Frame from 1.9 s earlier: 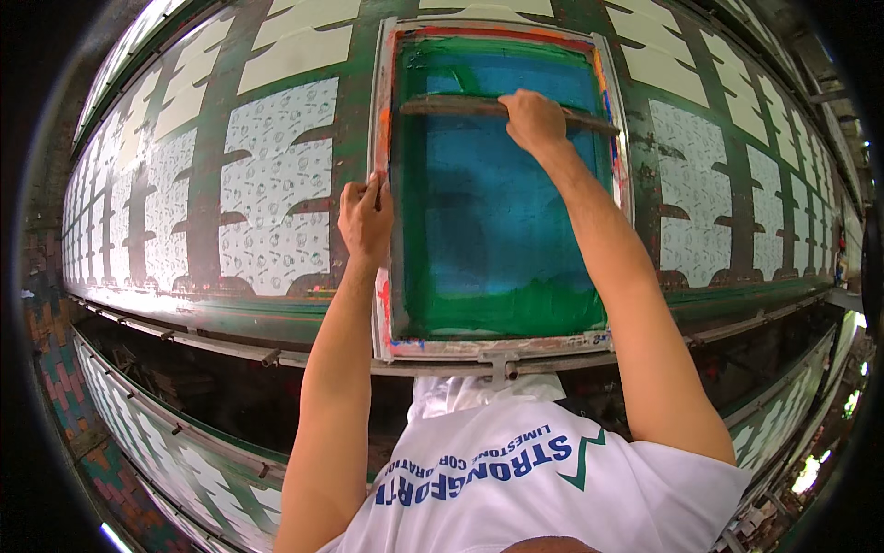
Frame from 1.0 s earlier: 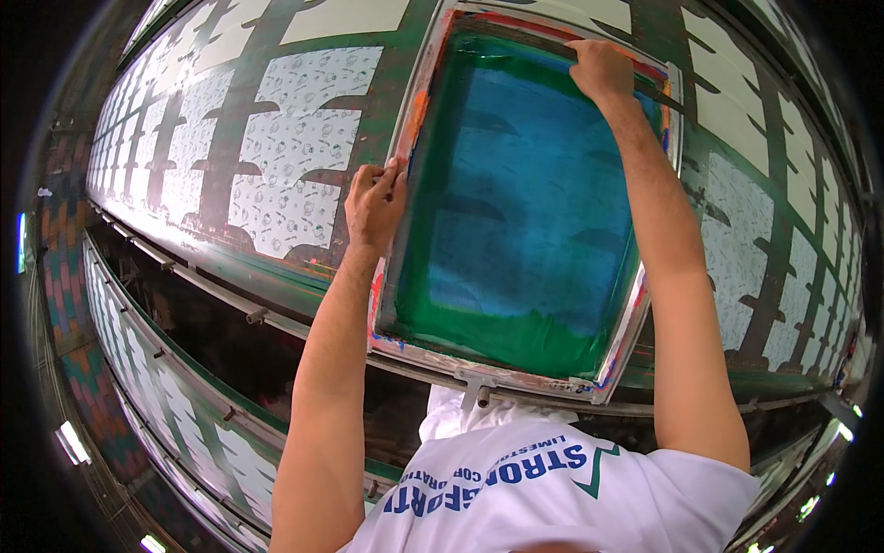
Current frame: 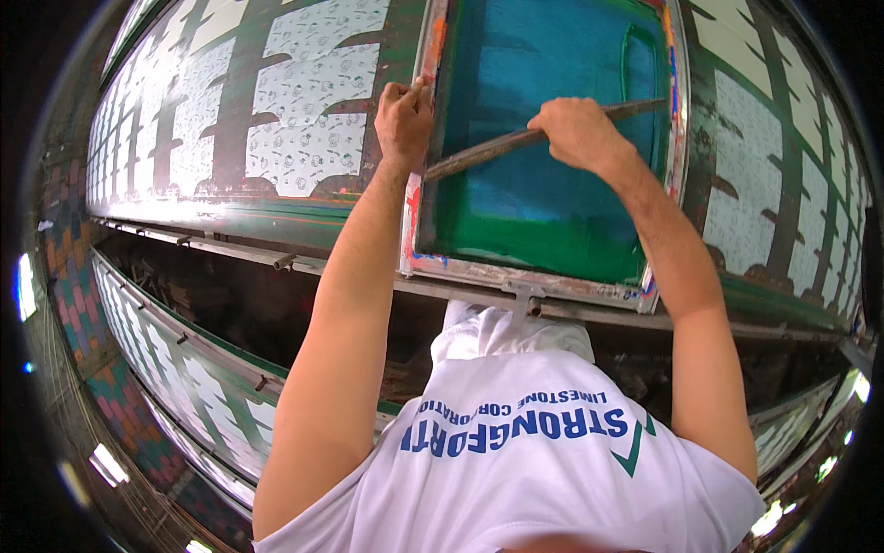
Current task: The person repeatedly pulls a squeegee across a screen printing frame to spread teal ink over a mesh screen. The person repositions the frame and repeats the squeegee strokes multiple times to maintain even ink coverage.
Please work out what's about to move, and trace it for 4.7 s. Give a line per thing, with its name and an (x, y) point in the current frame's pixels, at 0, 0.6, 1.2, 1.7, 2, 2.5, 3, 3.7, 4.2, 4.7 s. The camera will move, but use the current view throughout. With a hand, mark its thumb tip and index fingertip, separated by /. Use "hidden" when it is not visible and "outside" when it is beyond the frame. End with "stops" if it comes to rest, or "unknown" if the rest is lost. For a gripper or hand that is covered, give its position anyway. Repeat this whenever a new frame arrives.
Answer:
screen printing frame with blue mesh: (550, 118) (550, 118) (550, 118) (547, 118) (547, 110) (567, 105) (693, 149) (709, 173) stops
paint-stained wooden squeegee: (546, 134) (546, 244) (536, 274) (541, 274) (536, 272) (555, 281) (699, 293) (713, 301) (721, 303) (722, 293)
left hand: (428, 90)/(425, 82) (434, 83)/(431, 74) (442, 95)/(426, 72) (427, 92)/(415, 70) (423, 91)/(411, 72) (420, 79)/(408, 61) (622, 106)/(615, 83) (660, 139)/(651, 116) (665, 143)/(659, 121) (676, 138)/(667, 126)
right hand: (559, 132)/(538, 129) (555, 253)/(547, 229) (549, 290)/(540, 258) (660, 227)/(675, 212) (647, 223)/(669, 206) (676, 226)/(698, 205) (759, 250)/(771, 235) (761, 262)/(771, 247) (763, 275)/(779, 259) (730, 310)/(732, 288)

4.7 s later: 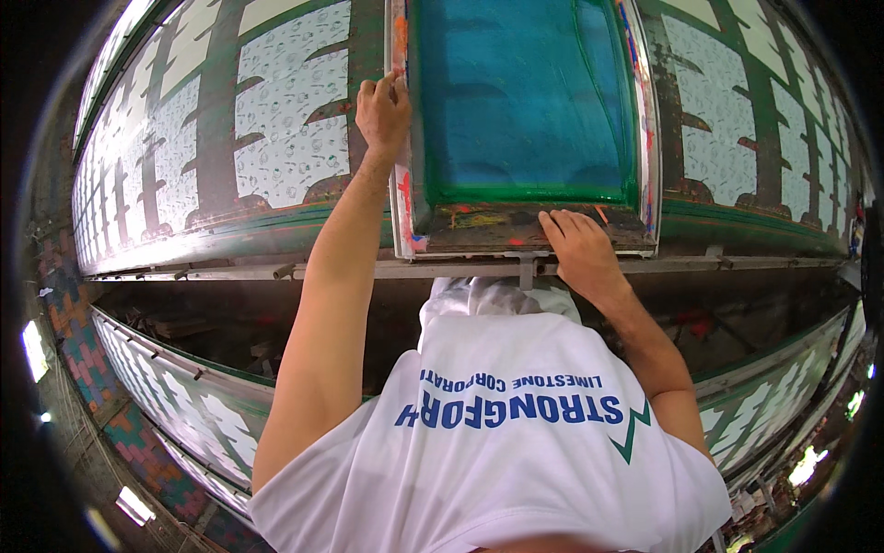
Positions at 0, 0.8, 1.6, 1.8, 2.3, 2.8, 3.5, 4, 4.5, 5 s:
screen printing frame with blue mesh: (525, 94) (525, 94) (525, 94) (525, 94) (525, 94) (525, 94) (525, 94) (519, 86) (526, 74) (657, 84)
paint-stained wooden squeegee: (536, 228) outside outside outside (553, 45) (537, 211) (525, 239) (521, 243) (517, 252) (662, 236)
left hand: (403, 82)/(394, 75) (402, 85)/(395, 81) (397, 89)/(392, 83) (396, 89)/(391, 83) (400, 83)/(395, 77) (402, 78)/(397, 73) (398, 84)/(382, 75) (388, 89)/(373, 79) (379, 93)/(368, 81) (548, 65)/(541, 46)
right hand: (561, 248)/(545, 218) outside outside outside (558, 52)/(558, 46) (548, 216)/(539, 196) (544, 261)/(533, 226) (631, 180)/(652, 161) (643, 185)/(662, 161) (738, 188)/(748, 172)

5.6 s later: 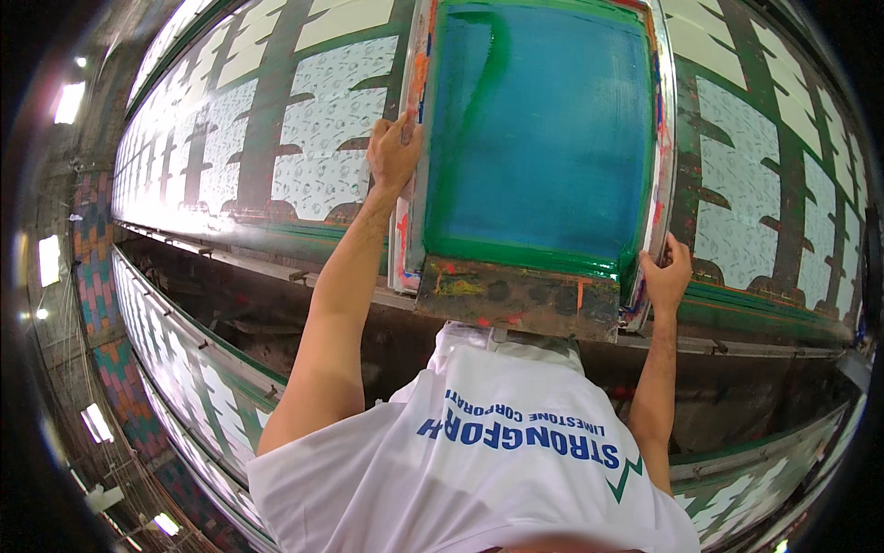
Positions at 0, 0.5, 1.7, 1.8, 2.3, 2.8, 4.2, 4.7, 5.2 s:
paint-stained wooden squeegee: (517, 299) (524, 299) (552, 156) (556, 102) (556, 20) (547, 65) (519, 289) (504, 291) (493, 299)
left hand: (419, 130)/(405, 115) (429, 132)/(419, 118) (434, 136)/(422, 123) (430, 135)/(420, 122) (427, 139)/(415, 125) (426, 137)/(415, 123) (422, 128)/(410, 116) (414, 130)/(405, 118) (405, 129)/(397, 117)
right hand: (645, 253)/(666, 234) (645, 249)/(681, 230) (549, 175)/(544, 150) (550, 107)/(547, 95) (557, 22)/(553, 15) (551, 58)/(546, 55) (522, 317)/(515, 286) (627, 253)/(647, 243) (637, 263)/(658, 245)

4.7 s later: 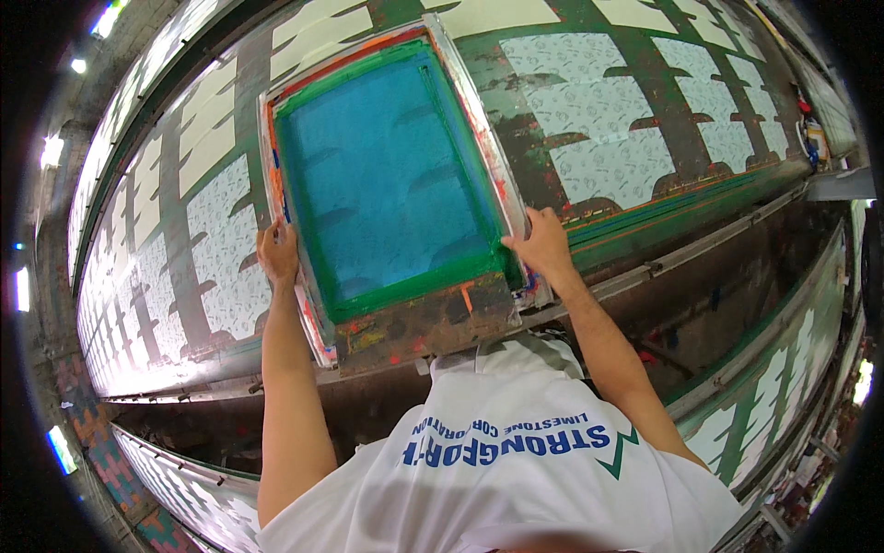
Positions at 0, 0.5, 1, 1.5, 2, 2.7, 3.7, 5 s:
screen printing frame with blue mesh: (387, 180) (386, 172) (514, 114) (587, 115) (584, 125) stops
paint-stained wooden squeegee: (428, 325) (420, 335) (570, 260) (624, 255) (617, 254) (623, 245) (548, 33) (624, 206)
left hand: (288, 227)/(278, 221) (281, 230)/(273, 223) (385, 151)/(367, 141) (474, 144)/(456, 134) (476, 150)/(457, 142) (498, 144)/(479, 137) (488, 145)/(482, 146) (510, 135)/(488, 134)
right hand: (508, 238)/(526, 216) (512, 242)/(526, 215) (643, 172)/(647, 152) (681, 184)/(684, 164) (678, 186)/(681, 169) (659, 259)/(641, 244) (548, 34)/(538, 31) (654, 208)/(637, 196)

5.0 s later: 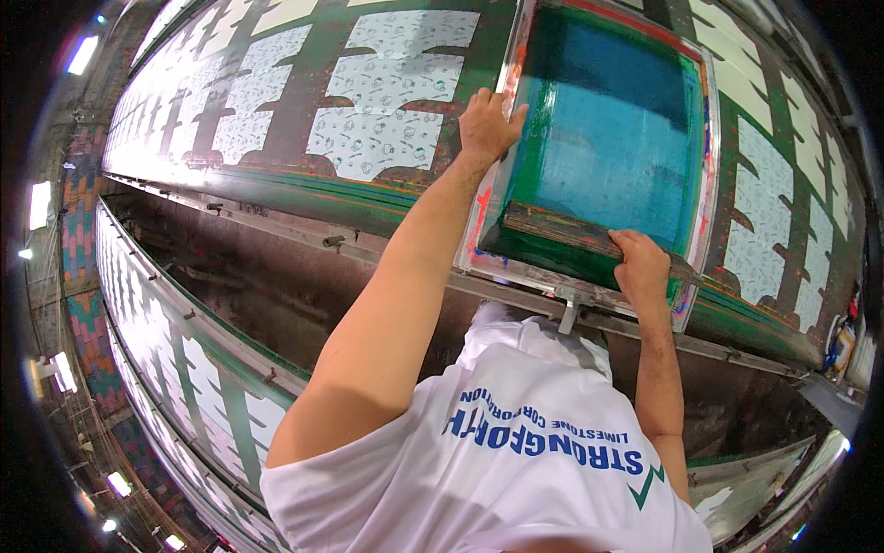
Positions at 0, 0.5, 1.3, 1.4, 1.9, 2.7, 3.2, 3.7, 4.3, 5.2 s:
screen printing frame with blue mesh: (601, 145) (601, 145) (612, 143) (617, 142) (695, 165) (756, 213) (751, 230) stops
paint-stained wooden squeegee: (602, 242) (579, 270) (572, 289) (573, 287) (654, 298) (718, 329) (712, 328) (719, 328) (734, 256) (774, 122)
left hand: (524, 109)/(505, 98) (511, 109)/(498, 96) (492, 110)/(482, 96) (491, 108)/(480, 95) (575, 104)/(564, 87) (698, 178)/(690, 160) (692, 182)/(683, 165) (701, 185)/(693, 168) (701, 175)/(692, 172) (700, 181)/(694, 177)
right hand: (626, 259)/(615, 236) (605, 310)/(601, 274) (677, 257)/(688, 251) (682, 256)/(693, 250) (751, 271)/(761, 262) (772, 302)/(780, 292) (774, 303)/(783, 293) (739, 352)/(738, 339) (745, 274)/(752, 253) (766, 122)/(760, 113)

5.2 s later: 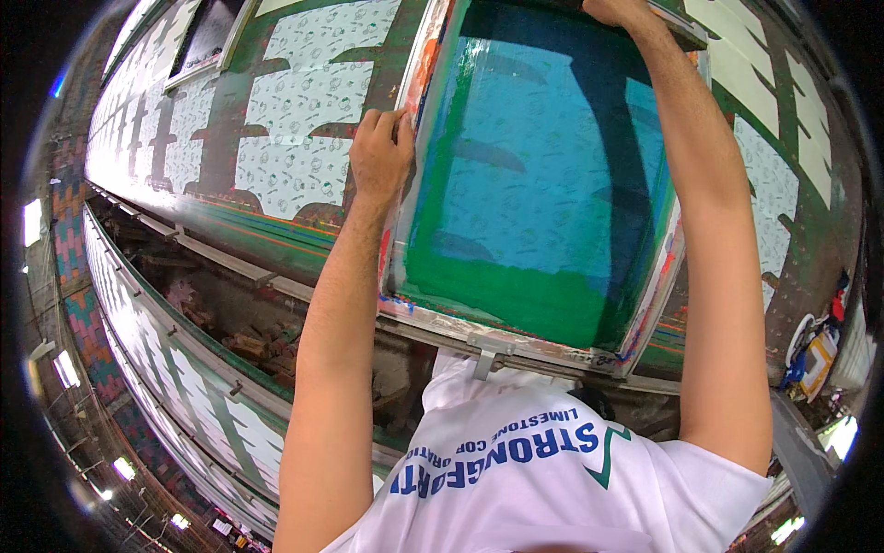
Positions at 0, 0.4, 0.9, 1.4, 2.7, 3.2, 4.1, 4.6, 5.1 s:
screen printing frame with blue mesh: (546, 166) (546, 166) (546, 166) (546, 166) (571, 156) (703, 208) (732, 238) stops
paint-stained wooden squeegee: (642, 11) (573, 73) (523, 291) (504, 306) (492, 329) (648, 349) (683, 361) (687, 355) (716, 276)
left hand: (407, 118)/(404, 116) (411, 114)/(407, 108) (423, 107)/(414, 104) (425, 116)/(405, 97) (396, 117)/(383, 102) (579, 124)/(564, 97) (661, 190)/(652, 170) (674, 195)/(663, 179) (677, 191)/(668, 184)
right hand: (600, 3)/outside (579, 78)/(573, 67) (524, 317)/(517, 286) (512, 338)/(509, 304) (644, 299)/(675, 278) (747, 313)/(765, 297) (758, 329)/(771, 316) (697, 386)/(697, 374) (731, 303)/(737, 282)

